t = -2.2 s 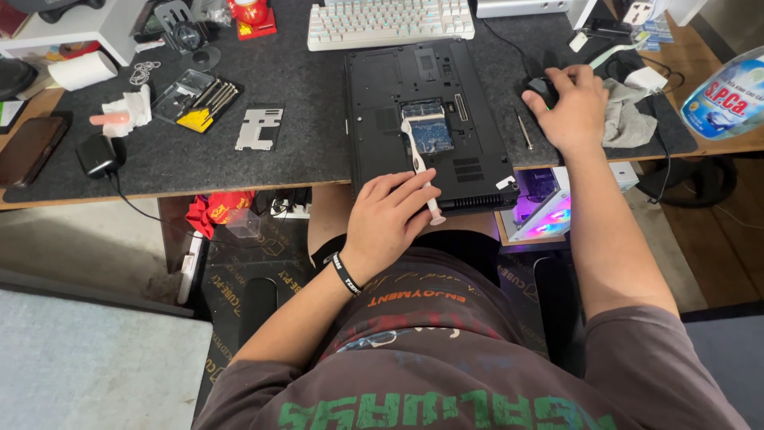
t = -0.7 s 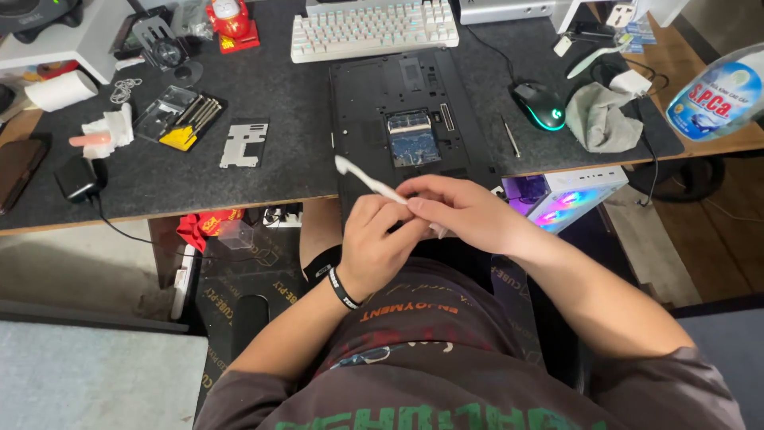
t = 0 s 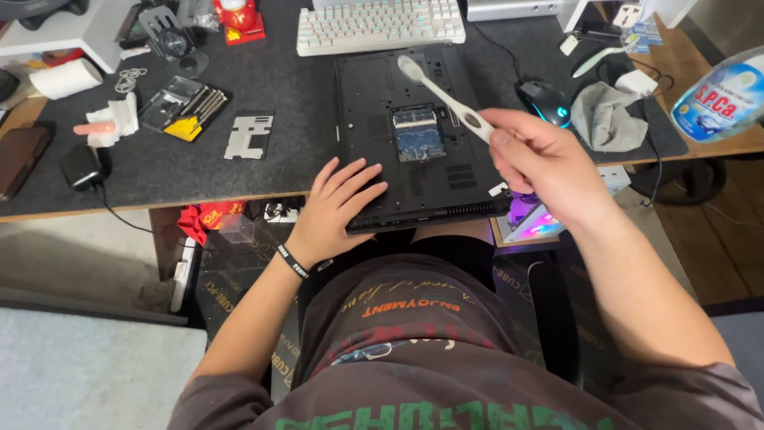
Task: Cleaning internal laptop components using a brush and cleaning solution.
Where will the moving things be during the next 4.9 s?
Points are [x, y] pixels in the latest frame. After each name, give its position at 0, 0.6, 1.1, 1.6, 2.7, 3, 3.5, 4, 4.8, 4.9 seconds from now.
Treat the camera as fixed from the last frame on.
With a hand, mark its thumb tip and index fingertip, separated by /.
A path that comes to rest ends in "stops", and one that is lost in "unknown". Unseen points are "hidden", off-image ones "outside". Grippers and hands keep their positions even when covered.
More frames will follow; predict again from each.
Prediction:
white and pink toothbrush: [463, 115] [461, 154] [455, 152] [460, 156] [387, 198] [377, 200] [383, 204] [378, 199] [399, 214] [391, 203]
black RGB computer mouse: [543, 103] [543, 103] [543, 103] [543, 103] [543, 103] [535, 107] [530, 106] [527, 108] [520, 108] [527, 105]
left hand: [383, 224]/[387, 183] [372, 220]/[376, 196] [372, 220]/[369, 193] [387, 247]/[366, 194] [402, 206]/[402, 195] [380, 213]/[385, 203] [392, 226]/[395, 212] [394, 217]/[390, 205] [415, 237]/[417, 217] [403, 222]/[406, 203]
right hand: [500, 134]/[481, 114] [476, 156]/[472, 147] [467, 157]/[465, 149] [475, 167]/[471, 159] [447, 158]/[452, 121] [520, 106]/[537, 81] [521, 112]/[533, 81] [518, 115]/[528, 88] [511, 118]/[519, 87] [516, 112]/[529, 83]

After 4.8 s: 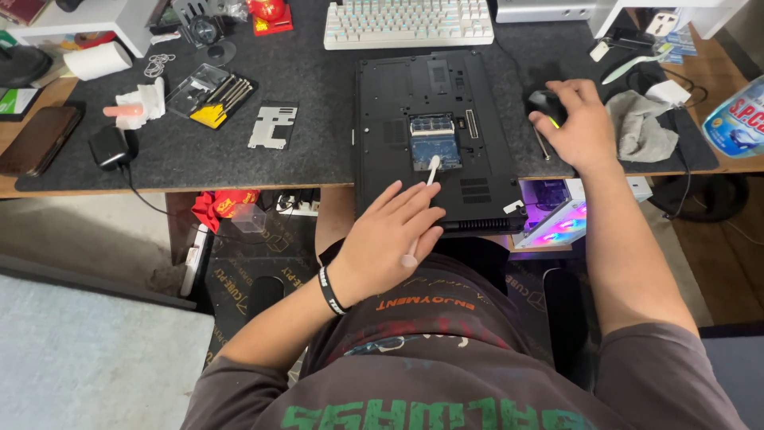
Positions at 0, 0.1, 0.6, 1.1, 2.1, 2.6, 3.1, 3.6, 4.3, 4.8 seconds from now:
white and pink toothbrush: [423, 208] [415, 196] [417, 202] [410, 197] [408, 195] [411, 195] [417, 204] [409, 195] [418, 198] [416, 185]
black RGB computer mouse: [548, 109] [556, 106] [555, 110] [555, 109] [574, 108] [561, 107] [559, 109] [559, 106] [554, 108] [553, 108]
left hand: [438, 232]/[440, 212] [426, 216]/[431, 197] [439, 225]/[435, 187] [432, 216]/[424, 182] [422, 216]/[421, 185] [424, 212]/[424, 184] [432, 226]/[432, 196] [422, 210]/[421, 182] [430, 221]/[430, 194] [429, 202]/[428, 173]
right hand: [538, 118]/[549, 87] [544, 113]/[559, 83] [540, 115]/[548, 92] [540, 115]/[549, 91] [562, 110]/[577, 87] [550, 112]/[557, 90] [549, 110]/[555, 92] [548, 110]/[555, 92] [544, 115]/[552, 89] [542, 114]/[550, 90]

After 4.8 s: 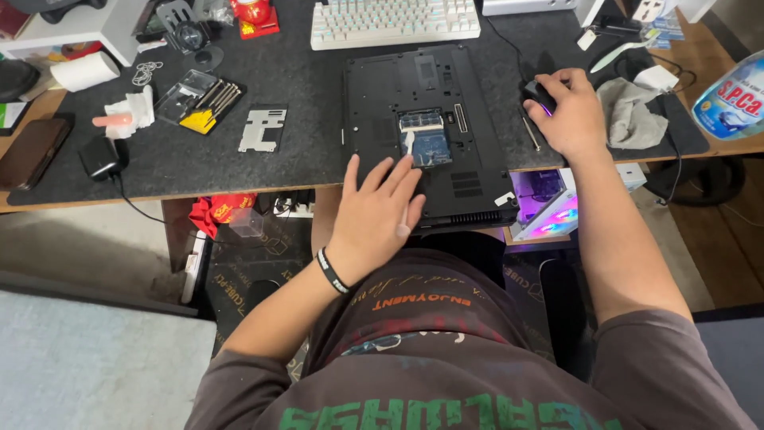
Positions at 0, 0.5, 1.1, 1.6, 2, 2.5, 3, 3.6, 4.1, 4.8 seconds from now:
white and pink toothbrush: [406, 182] [412, 191] [412, 185] [421, 198] [425, 192] [412, 187] [420, 191] [411, 184] [424, 205] [401, 177]
left hand: [420, 198]/[417, 169] [421, 206]/[423, 177] [423, 200]/[421, 171] [434, 215]/[433, 188] [448, 213]/[435, 179] [431, 204]/[421, 173] [434, 207]/[430, 181] [424, 199]/[420, 173] [439, 226]/[436, 202] [413, 188]/[410, 169]

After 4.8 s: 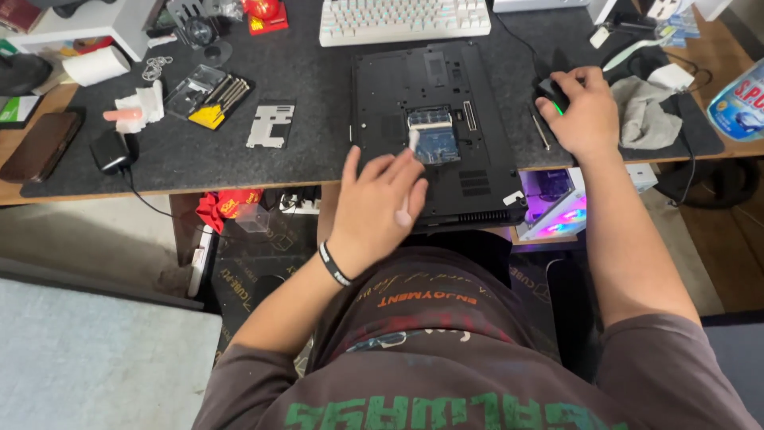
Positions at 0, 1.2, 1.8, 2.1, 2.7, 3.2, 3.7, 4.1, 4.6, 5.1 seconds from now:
white and pink toothbrush: [409, 176] [410, 174] [411, 177] [411, 177] [415, 178] [429, 187] [430, 192] [428, 195] [415, 179] [418, 182]
black RGB computer mouse: [554, 97] [550, 96] [549, 96] [549, 96] [549, 96] [566, 93] [571, 93] [569, 93] [572, 92] [576, 93]
left hand: [421, 187]/[419, 167] [423, 186]/[421, 164] [425, 191]/[421, 166] [424, 190]/[423, 166] [431, 193]/[424, 163] [445, 204]/[440, 180] [443, 208]/[442, 184] [441, 212]/[441, 187] [428, 194]/[425, 171] [437, 200]/[428, 172]
right hand: [544, 103]/[553, 78] [539, 106]/[548, 78] [536, 104]/[543, 83] [536, 104]/[543, 82] [536, 103]/[547, 78] [556, 100]/[564, 76] [562, 97]/[568, 77] [559, 98]/[564, 79] [562, 96]/[569, 76] [554, 89]/[585, 57]

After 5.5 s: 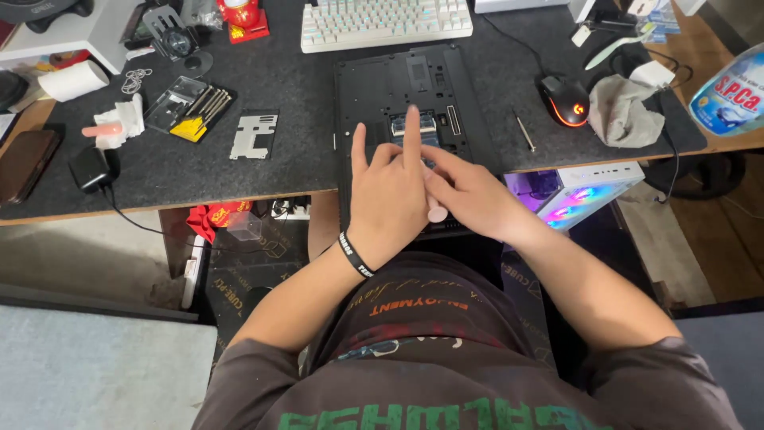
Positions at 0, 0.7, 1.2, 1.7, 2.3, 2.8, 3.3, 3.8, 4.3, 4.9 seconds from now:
white and pink toothbrush: [430, 195] [454, 146] [452, 157] [478, 148] [465, 165] [464, 157] [469, 157] [448, 174] [439, 173] [420, 176]
black RGB computer mouse: [565, 99] [565, 99] [565, 99] [565, 99] [565, 99] [565, 99] [565, 99] [565, 99] [540, 97] [541, 98]
left hand: [448, 181]/[407, 113] [397, 250]/[386, 198] [398, 248]/[379, 210] [427, 247]/[407, 215] [479, 239]/[490, 210] [481, 235]/[492, 206] [485, 243]/[480, 217] [456, 240]/[469, 193] [455, 234]/[477, 189] [439, 241]/[444, 199]
right hand: [424, 176]/[411, 151] [457, 153]/[452, 141] [459, 159]/[454, 152] [488, 151]/[484, 145] [481, 177]/[476, 173] [479, 163]/[480, 165] [481, 175]/[480, 165] [522, 77]/[530, 62] [530, 106]/[537, 80] [532, 106]/[544, 71]

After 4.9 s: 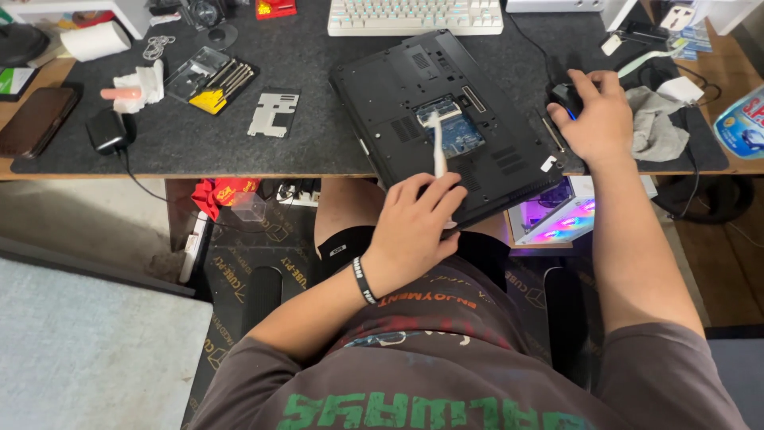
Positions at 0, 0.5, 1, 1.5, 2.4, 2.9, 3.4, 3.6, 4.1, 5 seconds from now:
white and pink toothbrush: [441, 166] [449, 179] [450, 178] [448, 176] [446, 177] [447, 176] [447, 176] [447, 177] [448, 176] [464, 172]
left hand: [453, 233]/[463, 191] [467, 239]/[463, 206] [468, 242]/[459, 214] [457, 232]/[458, 212] [456, 229]/[457, 213] [455, 229]/[457, 214] [455, 229]/[458, 213] [454, 229]/[457, 213] [455, 229]/[457, 213] [477, 241]/[466, 217]

